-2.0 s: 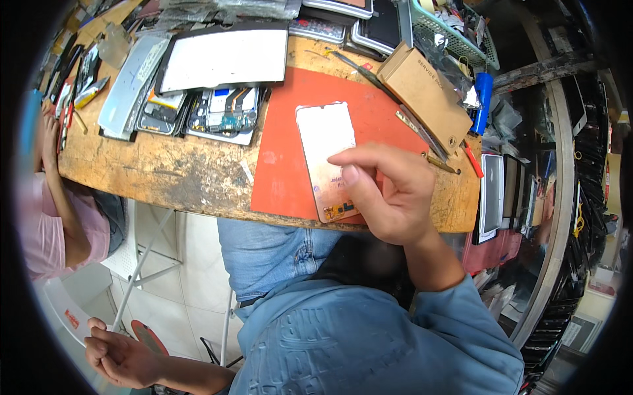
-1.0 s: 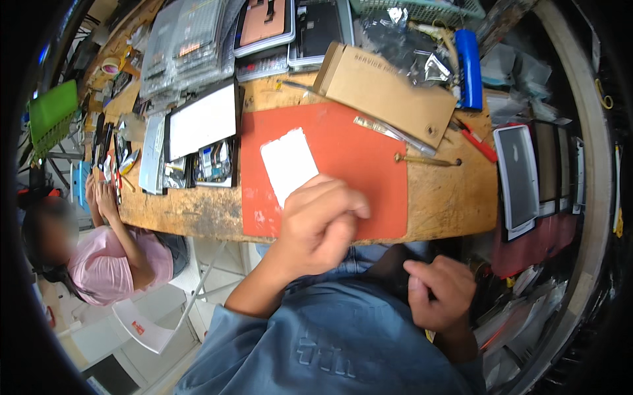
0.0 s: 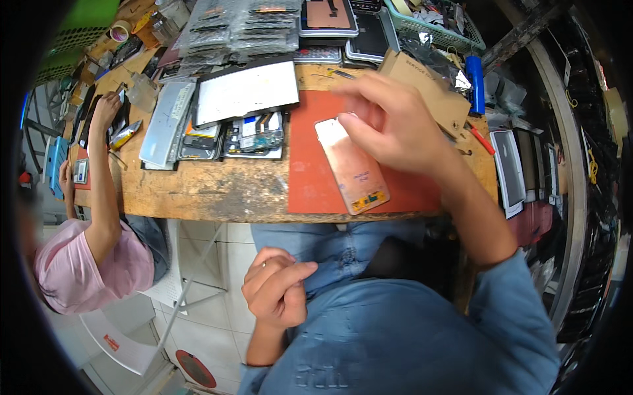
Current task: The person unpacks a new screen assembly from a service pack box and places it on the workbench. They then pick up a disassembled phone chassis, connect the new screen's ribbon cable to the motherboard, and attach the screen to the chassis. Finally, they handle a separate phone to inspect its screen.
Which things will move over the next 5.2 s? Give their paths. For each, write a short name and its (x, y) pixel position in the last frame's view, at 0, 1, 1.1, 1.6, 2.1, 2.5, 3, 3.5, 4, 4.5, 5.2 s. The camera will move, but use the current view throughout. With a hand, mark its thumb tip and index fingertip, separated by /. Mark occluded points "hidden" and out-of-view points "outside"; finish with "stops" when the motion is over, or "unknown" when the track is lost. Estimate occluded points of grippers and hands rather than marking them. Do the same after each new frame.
phone screen assembly with copper back: (351, 166) (351, 166) (351, 166) (351, 166) (351, 166) (351, 166) (342, 164) (341, 171) (380, 126) (374, 123) (373, 134)
white and gray panel with black border: (246, 91) (275, 158) (301, 151) (515, 140) (502, 170) (508, 170) stops
phone chassis with blue-stickered battery: (254, 134) (254, 134) (254, 134) (254, 134) (254, 134) (256, 101) (240, 108) (212, 108) (296, 182) (338, 197) (341, 199)
black ribbon cable: hidden hidden hidden hidden (265, 105) (265, 105) (251, 113) (278, 151) (303, 186) (351, 198) (351, 192)
left hand: (297, 274)/(311, 265) (266, 194)/(262, 173) (286, 180)/(281, 164) (380, 195)/(386, 194) (334, 210)/(339, 205) (276, 133)/(239, 110) (267, 142)/(216, 100) (217, 163)/(203, 114) (312, 219)/(265, 183) (369, 262)/(354, 240) (318, 182)/(316, 176)
right hand: (347, 125)/(340, 95) (331, 223)/(342, 215) (354, 223)/(365, 214) (503, 194)/(511, 193) (523, 184)/(529, 180) (373, 197)/(394, 163) (364, 221)/(374, 166) (366, 214)/(374, 166) (406, 161)/(404, 142) (400, 160)/(403, 139) (357, 182)/(365, 179)

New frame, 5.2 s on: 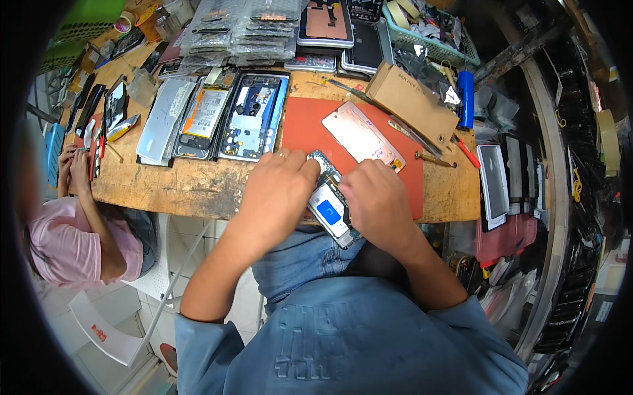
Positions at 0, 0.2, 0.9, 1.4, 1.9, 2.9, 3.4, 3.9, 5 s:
phone screen assembly with copper back: (362, 136) (362, 136) (362, 136) (362, 136) (362, 136) (370, 165) (367, 165) (365, 155) (364, 161)
phone chassis with blue-stickered battery: (329, 201) (336, 200) (328, 208) (322, 195) (310, 164) (313, 179) stops
black ribbon cable: (339, 196) (345, 202) (337, 206) (395, 185) (441, 168) (402, 171) (375, 173) (369, 179) (372, 174)
left hand: (309, 185)/(308, 178) (308, 183)/(305, 176) (307, 170)/(312, 165) (352, 260)/(337, 204) (353, 210)/(349, 197) (384, 219)/(387, 200) (366, 217)/(371, 206) (382, 211)/(383, 200) (378, 214)/(380, 203)
right hand: (346, 187)/(353, 184) (386, 182)/(397, 183) (401, 212)/(404, 207) (355, 238)/(355, 233) (431, 176)/(429, 170) (407, 177)/(406, 176) (384, 175)/(382, 179) (384, 180)/(383, 177) (395, 208)/(399, 200)

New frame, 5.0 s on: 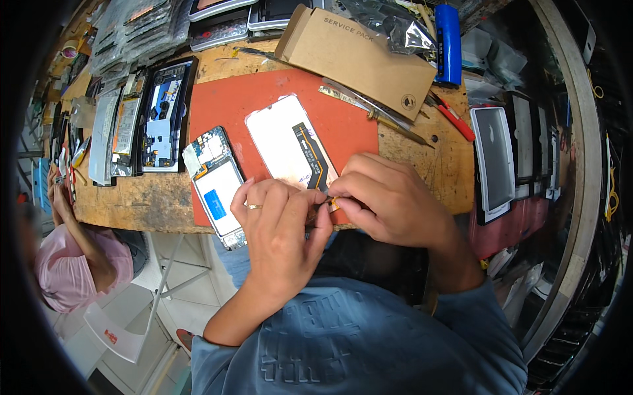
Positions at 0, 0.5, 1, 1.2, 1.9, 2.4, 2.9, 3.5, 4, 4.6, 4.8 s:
black ribbon cable: (313, 158) (307, 159) (314, 156) (314, 156) (308, 157) (308, 158) (315, 154) (311, 156) (309, 153) (317, 164) (325, 153)
right hand: (341, 205)/(344, 195) (341, 209)/(344, 198) (338, 207)/(345, 197) (338, 208)/(345, 197) (339, 207)/(345, 198) (339, 208)/(346, 199) (340, 206)/(348, 196) (339, 209)/(346, 198) (361, 184)/(360, 173) (361, 174)/(362, 165) (358, 168)/(356, 152)

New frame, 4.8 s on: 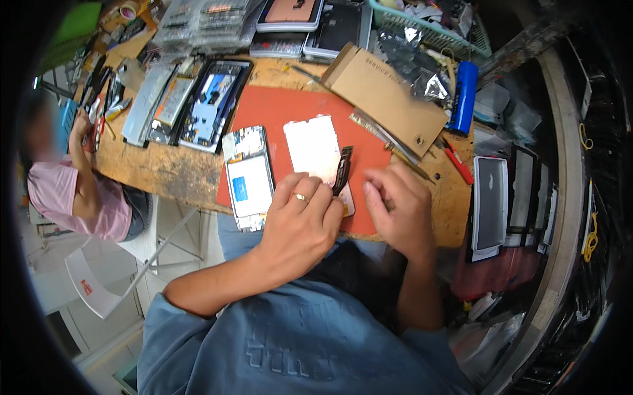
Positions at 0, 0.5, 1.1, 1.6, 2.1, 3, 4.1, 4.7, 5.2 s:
phone screen assembly with copper back: (316, 160) (325, 163) (325, 160) (317, 142) (380, 196) (338, 195) (332, 196) (370, 173) (313, 196)
phone chassis with blue-stickered battery: (249, 178) (249, 178) (249, 178) (249, 178) (255, 188) (259, 187) (266, 188) (255, 189) (246, 186)
black ribbon cable: (342, 170) (340, 187) (343, 188) (336, 184) (329, 179) (269, 173) (274, 175) (259, 167) (262, 172)
left hand: (332, 215)/(331, 206) (328, 226)/(321, 212) (311, 218)/(314, 184) (258, 159)/(252, 126) (235, 191)/(275, 167) (250, 199)/(242, 170) (256, 207)/(258, 180) (255, 208)/(250, 178) (244, 214)/(249, 188)
right hand: (367, 188)/(368, 175) (349, 182)/(350, 165) (352, 180)/(355, 171) (316, 155)/(313, 110) (380, 165)/(354, 162) (299, 178)/(296, 177) (295, 181)/(302, 168) (271, 191)/(259, 173) (283, 187)/(273, 156)

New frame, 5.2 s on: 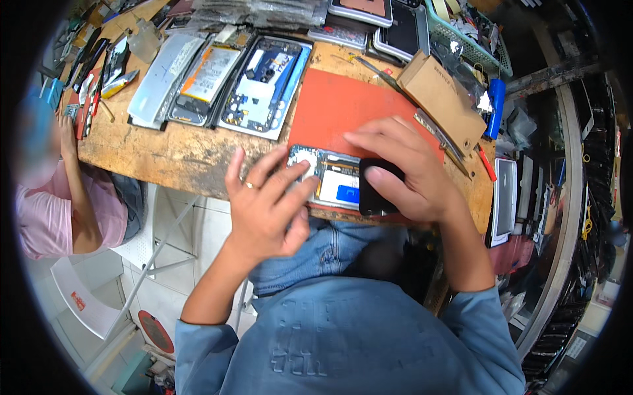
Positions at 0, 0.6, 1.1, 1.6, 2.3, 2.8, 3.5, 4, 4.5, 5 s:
phone screen assembly with copper back: (381, 190) (398, 178) stops
left hand: (300, 209)/(309, 180) (261, 95)/(262, 82) (272, 64)/(272, 53) (363, 209)/(346, 200) (287, 213)/(288, 200) (304, 201)/(301, 182) (298, 191)/(297, 182) (296, 203)/(303, 186) stops
right hand: (369, 181)/(352, 147) (447, 188)/(444, 173) (452, 182)/(446, 179) (370, 219)/(372, 205) (333, 229)/(331, 215) (336, 218)/(335, 202) (329, 219)/(331, 206) stops

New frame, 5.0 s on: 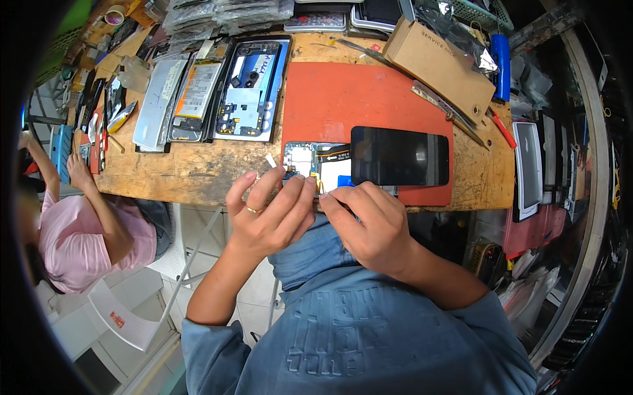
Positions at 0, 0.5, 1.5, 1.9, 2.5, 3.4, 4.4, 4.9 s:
phone chassis with blue-stickered battery: (325, 169) (326, 169) (325, 170) (326, 169) (336, 172) (338, 174) (329, 181) (331, 177)
brass screwdriver: (468, 131) (468, 131) (468, 131) (468, 131) (468, 131) (457, 126) (454, 126) (453, 122)
left hand: (305, 200)/(306, 184) (318, 192)/(304, 159) (315, 192)/(301, 148) (315, 192)/(295, 144) (311, 193)/(290, 145) (300, 196)/(284, 148) (296, 202)/(277, 151) (293, 197)/(273, 145)
right hand: (334, 213)/(331, 198) (336, 194)/(336, 154) (333, 191)/(331, 152) (333, 190)/(332, 151) (397, 204)/(403, 179) (468, 143)/(476, 129) (463, 142)/(472, 126) (462, 138)/(473, 123)

